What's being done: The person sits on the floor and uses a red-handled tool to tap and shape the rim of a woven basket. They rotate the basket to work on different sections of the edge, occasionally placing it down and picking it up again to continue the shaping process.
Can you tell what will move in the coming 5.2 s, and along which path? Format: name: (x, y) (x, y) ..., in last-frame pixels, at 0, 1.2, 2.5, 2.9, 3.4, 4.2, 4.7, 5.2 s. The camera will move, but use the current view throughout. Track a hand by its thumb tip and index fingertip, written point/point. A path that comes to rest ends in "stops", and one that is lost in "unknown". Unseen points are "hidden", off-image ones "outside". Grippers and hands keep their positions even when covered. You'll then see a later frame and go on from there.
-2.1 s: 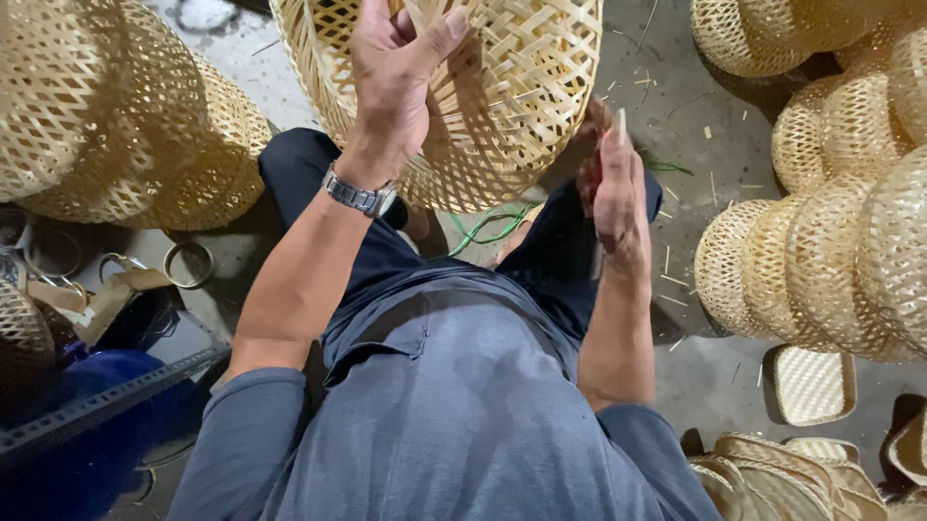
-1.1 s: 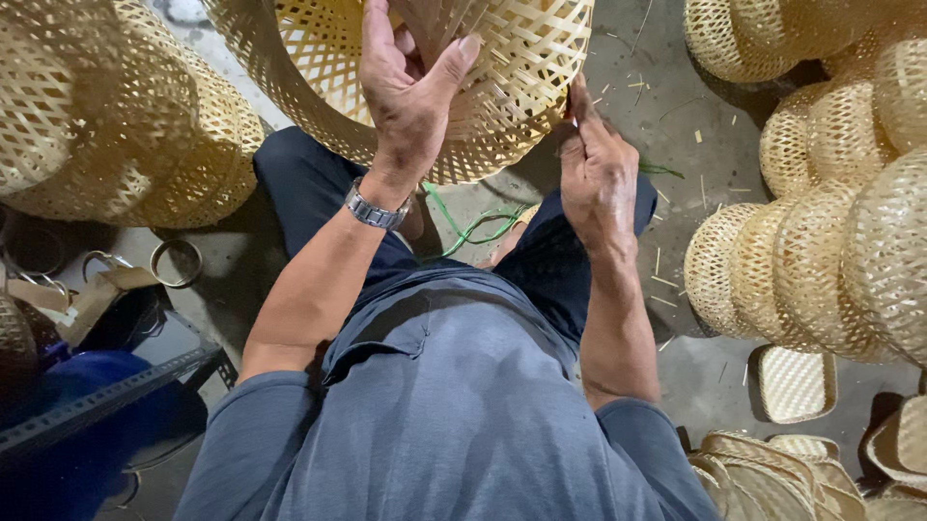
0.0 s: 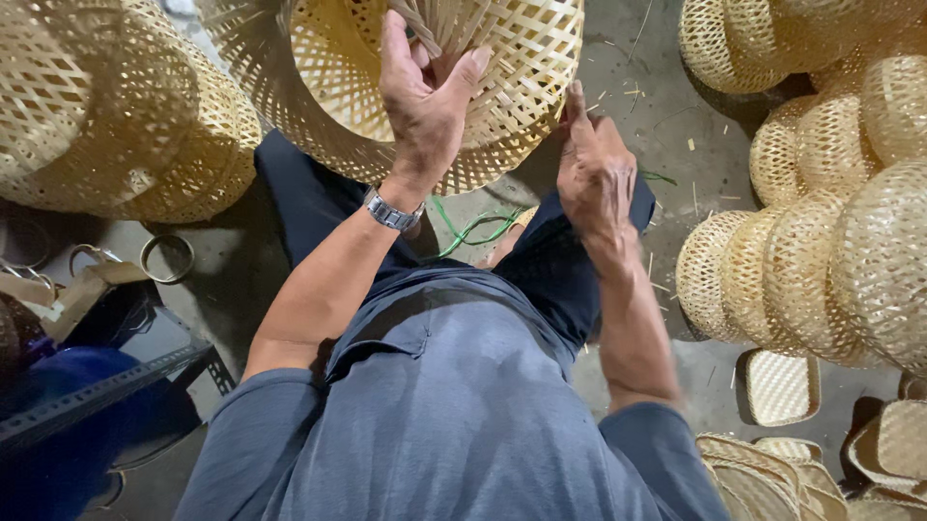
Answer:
round woven bamboo basket: (394, 61) (398, 65) (464, 86) (457, 86) (449, 96) (430, 82) (423, 81) (436, 85)
red-handled knife tool: hidden (704, 208) (610, 129) (622, 136) (588, 205) (563, 158) (592, 167) (632, 200)
left hand: (481, 53)/(434, 0) (464, 28)/outside (450, 34)/(450, 11) (445, 29)/(443, 3) (436, 7)/(432, 36) (444, 11)/(446, 26) outside/(463, 13) (505, 43)/(482, 51)
right hand: (573, 131)/(579, 83) (794, 103)/(834, 76) (537, 141)/(575, 103) (569, 125)/(599, 78) (606, 151)/(615, 118) (535, 146)/(580, 89) (554, 159)/(540, 120) (545, 160)/(556, 183)

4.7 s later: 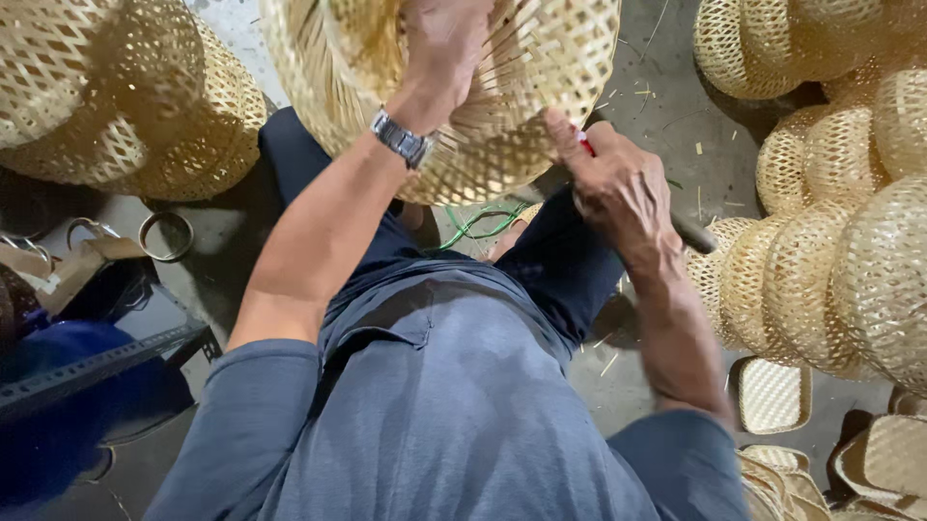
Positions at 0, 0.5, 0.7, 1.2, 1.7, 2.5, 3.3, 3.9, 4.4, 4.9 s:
round woven bamboo basket: (442, 65) (453, 70) (500, 64) (499, 48) (489, 72) (504, 58) (504, 62) (506, 60) (528, 37) (497, 56)
red-handled knife tool: (608, 162) (647, 197) (636, 187) (594, 204) (602, 169) (612, 166) (601, 148) (588, 150) (643, 149) (625, 138)
left hand: outside (526, 31)/(502, 38) (534, 16)/outside outside outside outside outside outside (527, 18)/outside (526, 4)/outside
right hand: (571, 151)/(559, 111) (561, 153)/(570, 177) (657, 100)/(631, 108) (621, 152)/(598, 141) (568, 149)/(595, 115) (580, 137)/(604, 116) (556, 137)/(589, 106) (548, 149)/(577, 119) (597, 121)/(645, 73) (598, 118)/(608, 87)

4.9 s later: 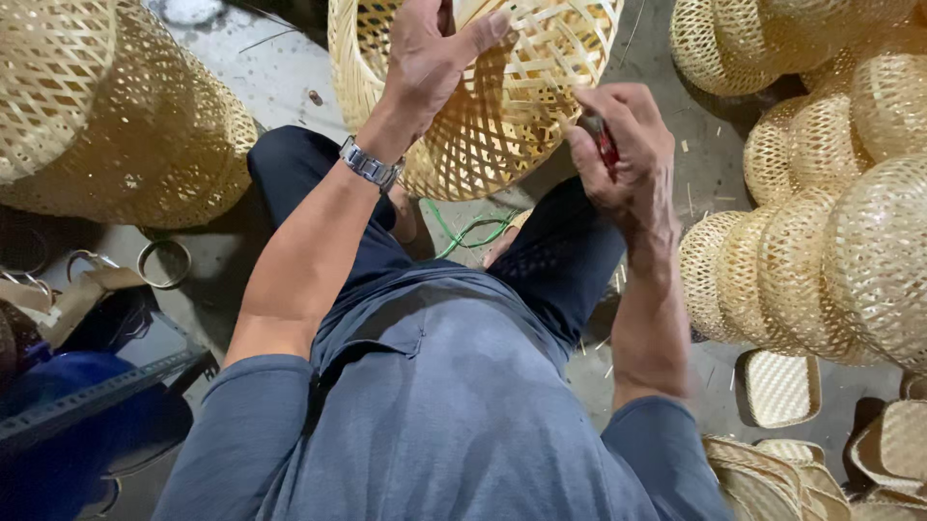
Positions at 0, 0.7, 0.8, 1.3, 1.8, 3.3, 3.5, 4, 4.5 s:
round woven bamboo basket: (475, 72) (472, 86) (471, 86) (490, 83) (456, 62) (418, 57) (419, 58) (415, 59) (425, 59)
red-handled knife tool: (604, 145) (585, 137) (583, 136) (582, 144) (581, 152) (570, 135) (569, 131) (570, 128) (582, 146)
left hand: (500, 23)/(489, 4) (510, 40)/(498, 39) (509, 39)/(497, 38) (518, 56)/(497, 31) (538, 62)/(497, 39) (528, 73)/(481, 62) (530, 77)/(481, 64) (527, 77)/(482, 68) (511, 59)/(465, 48)
right hand: (577, 127)/(584, 97) (557, 136)/(562, 104) (558, 135)/(561, 106) (615, 144)/(629, 89) (565, 141)/(620, 93) (555, 129)/(609, 79) (561, 128)/(614, 75) (566, 132)/(612, 71) (572, 141)/(623, 95)

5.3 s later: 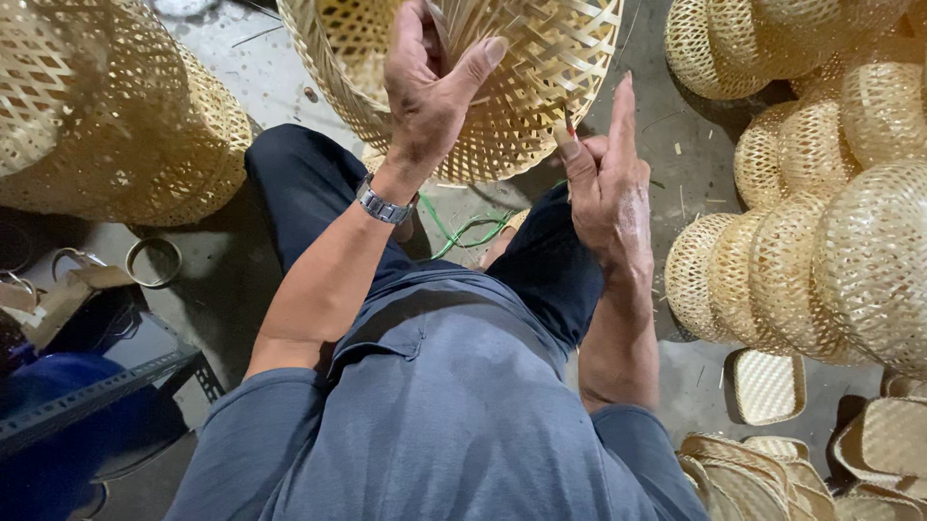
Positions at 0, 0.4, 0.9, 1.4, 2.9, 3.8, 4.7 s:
round woven bamboo basket: (456, 61) (453, 54) (449, 59) (432, 60) (425, 49) (409, 48) (407, 52)
red-handled knife tool: (571, 133) (579, 183) (575, 155) (571, 130) (577, 116) (573, 131) (558, 121)
left hand: (495, 48)/(469, 6) (501, 47)/outside (508, 44)/(478, 14) (508, 47)/(473, 23) (520, 62)/(473, 40) (514, 47)/(465, 33) (518, 61)/(471, 42)
right hand: (565, 134)/(635, 75) (570, 129)/(610, 71) (573, 132)/(592, 85) (557, 124)/(584, 87) (583, 145)/(596, 82) (559, 131)/(613, 78) (548, 120)/(609, 62)

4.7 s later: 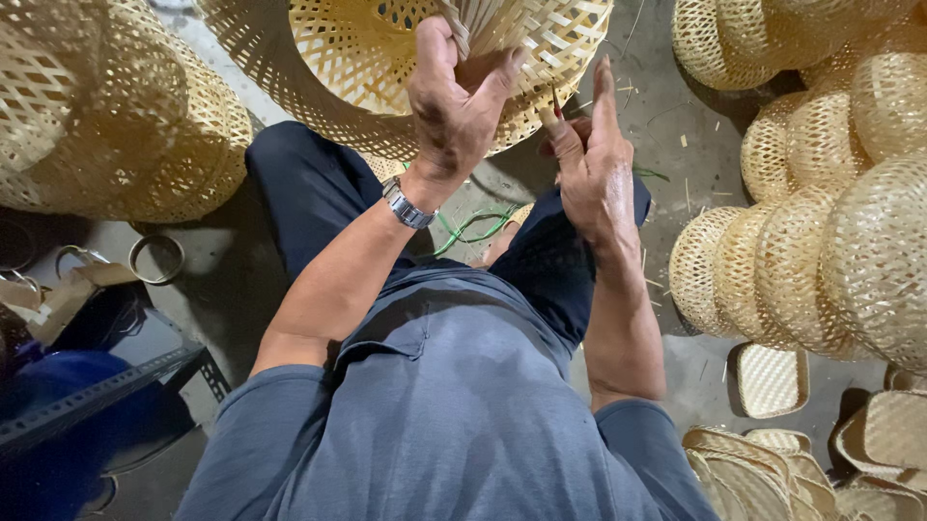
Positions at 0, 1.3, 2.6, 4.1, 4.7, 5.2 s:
round woven bamboo basket: (406, 46) (376, 40) (411, 51) (496, 81) (475, 83) (460, 76)
red-handled knife tool: (561, 116) hidden (542, 100) (549, 172) (604, 148) (579, 138)
left hand: (519, 55)/(471, 35) (521, 67)/(478, 47) (519, 53)/(471, 58) (417, 20)/(430, 22) (422, 13)/(423, 31) (439, 20)/(434, 33)
right hand: (550, 115)/(612, 55) (533, 117)/(547, 72) (536, 108)/(551, 66) (528, 175)/(576, 107) (568, 126)/(575, 121) (538, 117)/(550, 130)

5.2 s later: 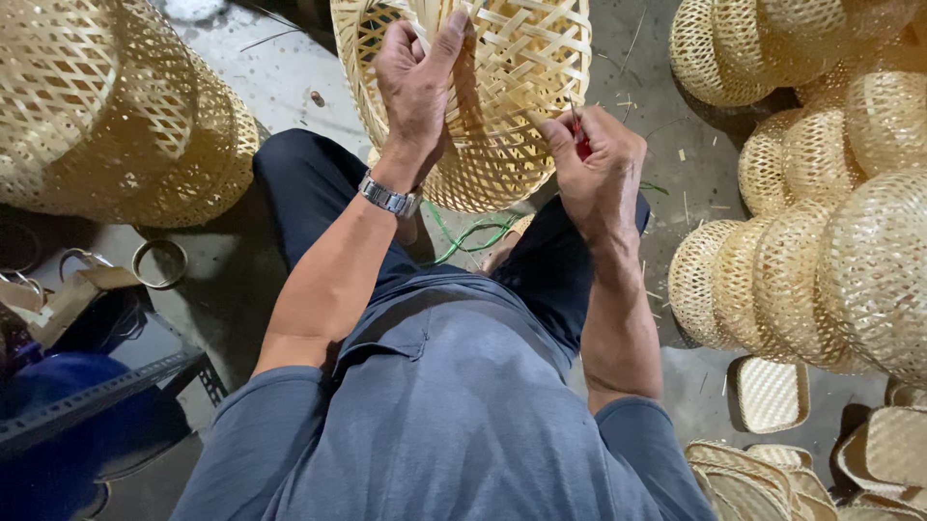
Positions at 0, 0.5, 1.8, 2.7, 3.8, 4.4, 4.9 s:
round woven bamboo basket: (466, 84) (470, 93) (484, 75) (480, 88) (473, 72) (475, 75) (456, 51)
red-handled knife tool: (582, 145) (582, 152) (586, 168) (619, 139) (590, 177) (591, 185) (593, 205)
left hand: (446, 30)/(441, 42) (460, 34)/(448, 44) (496, 24)/(484, 30) (495, 59)/(488, 23) (487, 45)/(492, 31) (490, 47)/(494, 38) (510, 78)/(485, 55)
right hand: (542, 124)/(554, 136) (560, 122)/(564, 142) (546, 149)/(581, 103) (566, 136)/(588, 103) (554, 160)/(582, 119) (556, 170)/(584, 136) (579, 176)/(579, 158)

